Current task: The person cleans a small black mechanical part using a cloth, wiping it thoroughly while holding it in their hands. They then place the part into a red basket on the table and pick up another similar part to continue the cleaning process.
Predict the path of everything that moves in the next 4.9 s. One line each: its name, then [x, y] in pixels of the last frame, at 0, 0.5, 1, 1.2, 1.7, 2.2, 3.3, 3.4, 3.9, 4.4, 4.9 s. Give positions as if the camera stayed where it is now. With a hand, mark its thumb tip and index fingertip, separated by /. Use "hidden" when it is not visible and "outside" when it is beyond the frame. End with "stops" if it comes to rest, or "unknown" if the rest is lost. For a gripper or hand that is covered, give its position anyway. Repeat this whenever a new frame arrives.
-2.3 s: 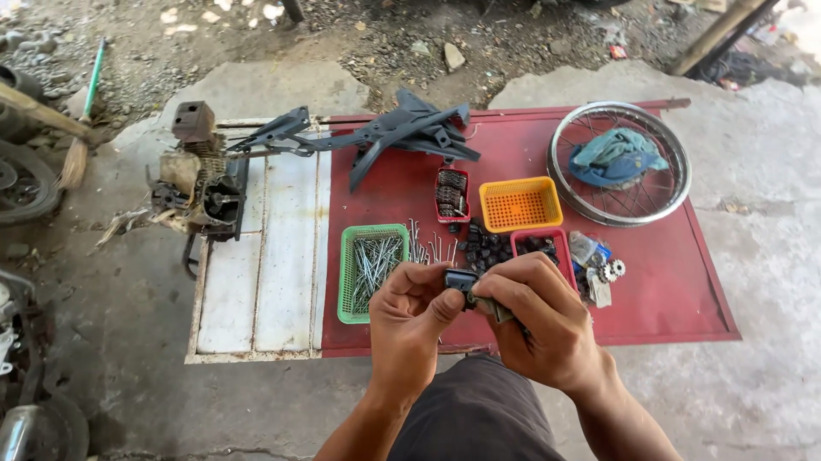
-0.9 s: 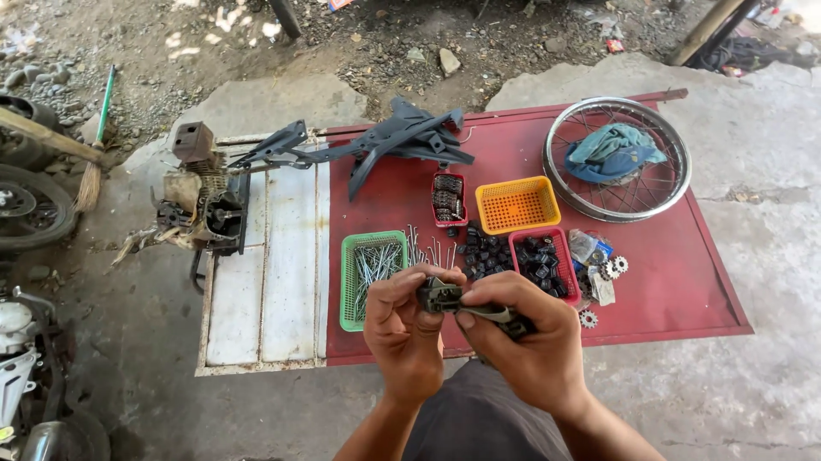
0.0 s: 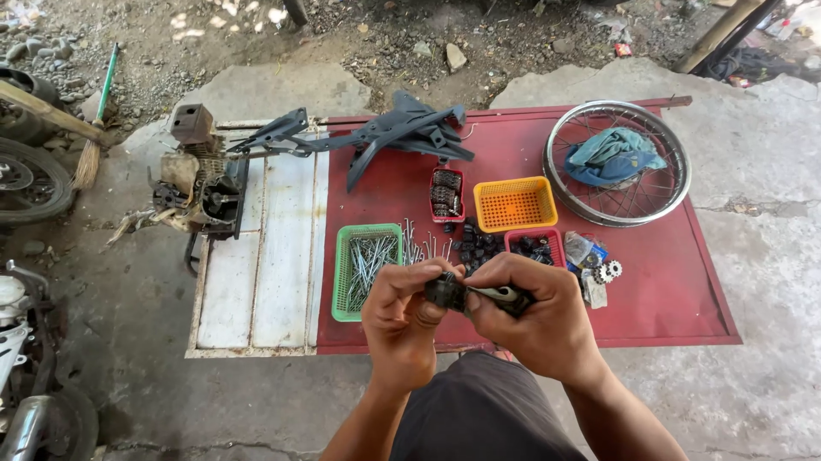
olive green cloth: [508, 298] [463, 297] [531, 301] [575, 303] [597, 286] [478, 281] [574, 279] [568, 301] [571, 310] [469, 301] [438, 318]
small black mechanical part: [445, 291] [400, 279] [464, 283] [507, 288] [526, 289] [430, 258] [510, 281] [518, 285] [516, 303] [434, 302] [412, 304]
left hand: [448, 302]/[435, 275] [397, 293]/[397, 262] [459, 294]/[459, 265] [509, 301]/[500, 271] [524, 302]/[515, 262] [424, 275]/[431, 237] [502, 289]/[510, 246] [513, 299]/[517, 254] [517, 317]/[515, 277] [430, 312]/[438, 286] [414, 313]/[426, 289]
right hand: [472, 308]/[466, 294] [431, 301]/[425, 280] [507, 311]/[504, 291] [543, 313]/[537, 293] [557, 299]/[560, 273] [445, 281]/[452, 262] [538, 281]/[544, 265] [542, 308]/[546, 286] [543, 311]/[542, 300] [445, 298]/[439, 287] [417, 313]/[417, 302]

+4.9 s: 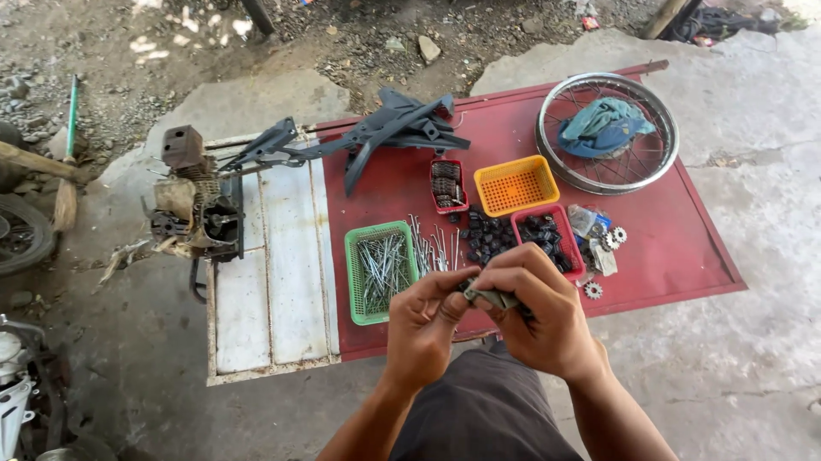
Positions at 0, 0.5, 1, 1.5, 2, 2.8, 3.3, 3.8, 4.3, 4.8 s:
olive green cloth: [499, 300] [604, 274] [573, 294] [517, 299] [572, 286] [575, 277] [515, 310] [606, 292] [593, 282] [516, 274]
small black mechanical part: [467, 291] [556, 280] [529, 281] [469, 302] [530, 285] [523, 276] [465, 299] [568, 294] [557, 281] [465, 284]
left hand: [471, 299]/[477, 274] [548, 286]/[552, 259] [535, 288]/[531, 260] [468, 311]/[473, 283] [531, 295]/[533, 268] [538, 298]/[507, 256] [483, 326]/[445, 272] [573, 316]/[568, 271] [558, 294]/[564, 256] [466, 294]/[465, 279]
right hand: [476, 299]/[476, 287] [579, 272]/[583, 263] [562, 307]/[551, 291] [503, 311]/[489, 287] [556, 296]/[549, 270] [579, 266]/[562, 249] [495, 308]/[491, 288] [583, 291]/[578, 275] [576, 279]/[568, 267] [499, 294]/[488, 274]

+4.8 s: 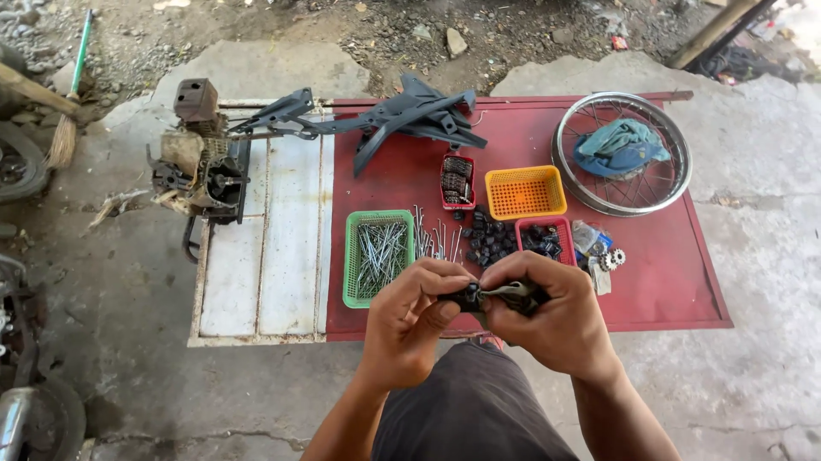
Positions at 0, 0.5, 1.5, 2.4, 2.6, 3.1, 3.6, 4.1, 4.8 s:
olive green cloth: [514, 295] [557, 302] [504, 300] [579, 297] [618, 294] [585, 288] [513, 310] [572, 308] [601, 307]
small black mechanical part: [463, 297] [523, 292] [446, 267] [547, 267] [554, 269] [519, 283] [479, 300] [534, 295] [495, 292]
left hand: [462, 307]/[464, 292] [517, 295]/[523, 282] [450, 287]/[443, 238] [563, 288]/[560, 256] [560, 293]/[566, 253] [550, 312]/[571, 268] [486, 319]/[494, 292] [548, 313]/[544, 288] [586, 324]/[573, 299]
right hand: [494, 312]/[486, 290] [533, 313]/[531, 290] [494, 304]/[495, 285] [566, 286]/[564, 274] [619, 278]/[617, 265] [559, 297]/[556, 272] [505, 308]/[493, 289] [565, 293]/[547, 281] [578, 335]/[573, 289]

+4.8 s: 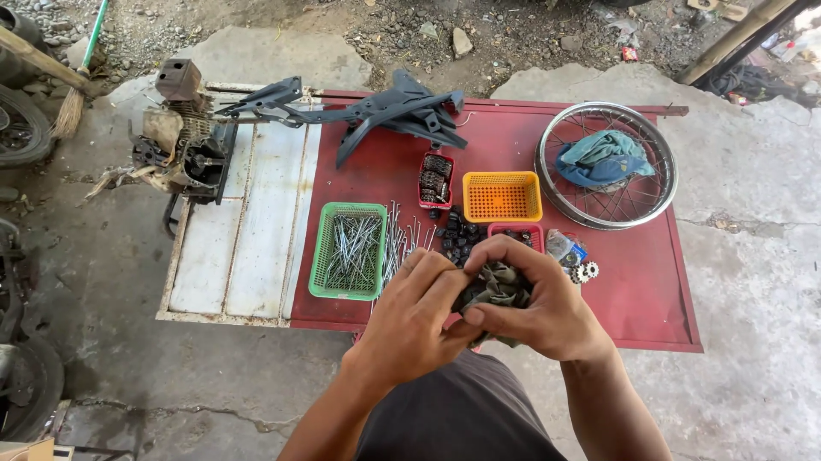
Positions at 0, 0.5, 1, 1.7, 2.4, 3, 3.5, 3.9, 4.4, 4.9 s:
olive green cloth: [495, 293] [440, 277] [414, 288] [484, 296] [356, 291] [467, 298] [493, 300] [407, 302] [411, 307] [504, 304]
small black mechanical part: [395, 269] [370, 265] [387, 257] [446, 276] [328, 276] [418, 285] [428, 281] [342, 263] [339, 280] [440, 290]
left hand: [482, 309]/[472, 283] [383, 280]/[383, 250] [381, 269]/[395, 241] [444, 298]/[437, 269] [319, 296]/[338, 261] [418, 306]/[417, 272] [432, 302]/[420, 268] [348, 287]/[344, 243] [349, 306]/[351, 262] [453, 313]/[447, 267]
right hand: [469, 319]/[472, 272] [432, 250]/[431, 238] [396, 286]/[410, 262] [463, 292]/[466, 263] [336, 291]/[357, 266] [427, 309]/[446, 273] [468, 289]/[479, 276] [378, 289]/[375, 268] [377, 292]/[380, 280] [465, 304]/[470, 282]

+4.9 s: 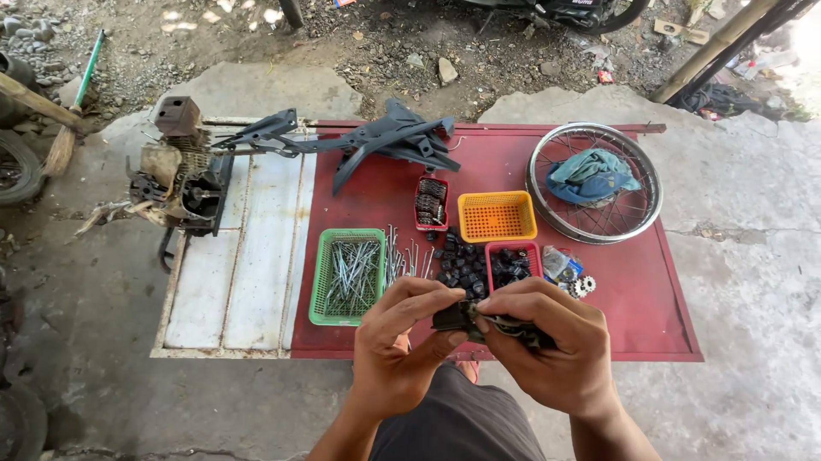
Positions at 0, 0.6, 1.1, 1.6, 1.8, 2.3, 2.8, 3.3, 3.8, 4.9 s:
olive green cloth: [518, 329] [482, 322] [432, 333] [507, 329] [529, 322] [488, 322] [458, 339] [518, 318] [478, 314] [495, 292]
small black mechanical part: [455, 318] [424, 304] [381, 307] [450, 309] [474, 315] [446, 307] [431, 303] [508, 294] hidden hidden
small black mechanical part: hidden hidden hidden hidden hidden hidden hidden hidden [438, 305] [453, 260]
left hand: [469, 340]/[462, 296] [434, 326]/[429, 283] [390, 333]/[390, 286] [468, 331]/[463, 288] [493, 336]/[484, 294] [460, 325]/[455, 290] [430, 321]/[432, 289] [507, 305]/[502, 292] [447, 305]/[443, 300] [448, 268]/[444, 239]
right hand: [480, 330]/[484, 309] [455, 321]/[453, 302] [406, 326]/[409, 306] [479, 330]/[488, 312] [504, 326]/[503, 308] [469, 325]/[462, 309] [450, 337]/[453, 306] [517, 305]/[516, 299] [476, 307]/[476, 305] [509, 274]/[497, 260]

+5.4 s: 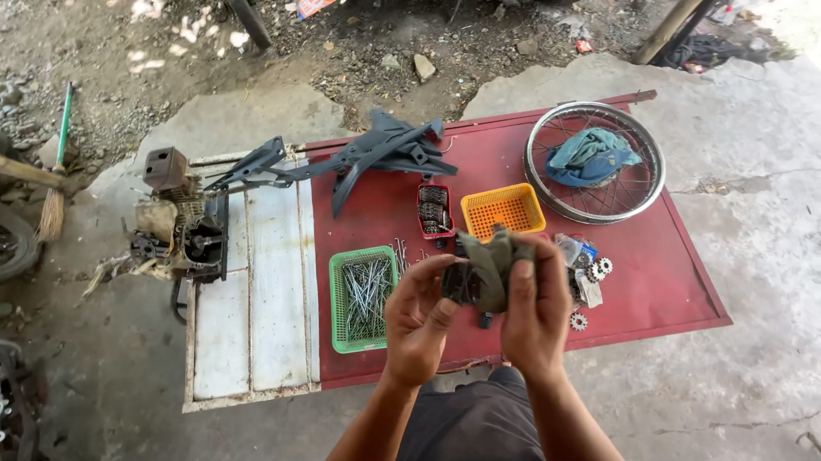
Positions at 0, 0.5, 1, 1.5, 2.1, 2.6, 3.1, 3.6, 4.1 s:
olive green cloth: [494, 266] [543, 249] [545, 248] [457, 270] [534, 292] [570, 305] [570, 309] [490, 342] [526, 338]
small black mechanical part: [458, 282] [483, 286] [528, 293] [424, 300] [418, 302] [507, 296] [538, 321] [418, 336] [463, 345]
left hand: [458, 303]/[452, 259] [484, 294]/[486, 266] [559, 266]/[542, 227] [467, 289]/[458, 261] [417, 319]/[421, 280] [495, 311]/[493, 270] [548, 353]/[530, 293] [417, 359]/[425, 312] [478, 364]/[476, 319]
right hand: [518, 263]/[510, 239] [551, 253]/[555, 220] [554, 235]/[539, 235] [479, 278]/[480, 254] [535, 294]/[516, 275] [560, 320]/[557, 292] [555, 326]/[564, 293] [488, 356]/[470, 327] [509, 348]/[524, 320]

